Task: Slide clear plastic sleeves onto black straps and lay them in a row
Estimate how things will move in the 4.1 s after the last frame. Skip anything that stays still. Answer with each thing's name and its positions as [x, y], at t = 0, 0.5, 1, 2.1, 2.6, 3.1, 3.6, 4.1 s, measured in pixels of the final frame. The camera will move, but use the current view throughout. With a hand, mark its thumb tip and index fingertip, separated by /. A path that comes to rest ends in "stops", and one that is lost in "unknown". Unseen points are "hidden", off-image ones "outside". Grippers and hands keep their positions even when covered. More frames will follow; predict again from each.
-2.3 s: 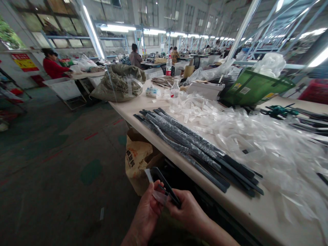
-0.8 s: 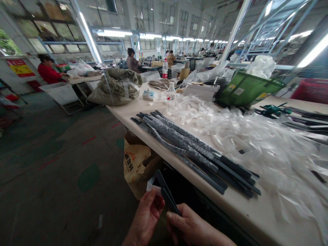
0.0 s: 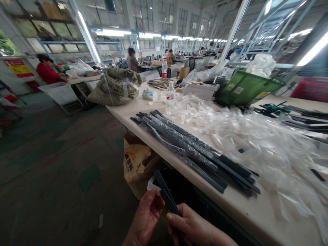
black strap: [171, 203] [171, 206] [170, 205] [149, 202] [142, 209] [141, 210] [143, 207] [150, 207]
black strap: [168, 192] [169, 197] [170, 200] [157, 196] [150, 203] [154, 203] [153, 201] [162, 200]
clear plastic sleeve: [153, 187] [151, 188] [156, 191] [134, 192] [120, 202] [115, 201] [121, 198] [133, 202]
left hand: [156, 190]/[155, 191] [157, 193]/[156, 193] [164, 198]/[166, 199] [145, 200]/[147, 200] [139, 208]/[142, 207] [134, 209]/[134, 209] [139, 207]/[143, 205] [142, 205]/[142, 203]
right hand: [166, 213]/[171, 235] [166, 217]/[173, 237] [165, 218]/[172, 236] [151, 203]/[156, 214] [146, 207]/[151, 219] [147, 207]/[153, 222] [151, 204]/[156, 216] [156, 204]/[161, 216]

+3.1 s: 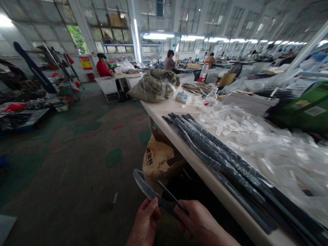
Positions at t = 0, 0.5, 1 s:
black strap: [167, 205] [168, 204] [176, 206]
black strap: [179, 204] [178, 202] [188, 206]
clear plastic sleeve: [145, 187] [150, 186] [161, 195]
left hand: [162, 201]/[159, 201] [167, 202]/[168, 201] [171, 201]/[168, 199]
right hand: [172, 205]/[176, 222] [177, 204]/[180, 218] [182, 206]/[185, 221]

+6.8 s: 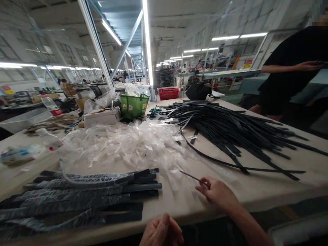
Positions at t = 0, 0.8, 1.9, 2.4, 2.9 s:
black strap: [204, 183] [199, 180] hidden [184, 160] outside

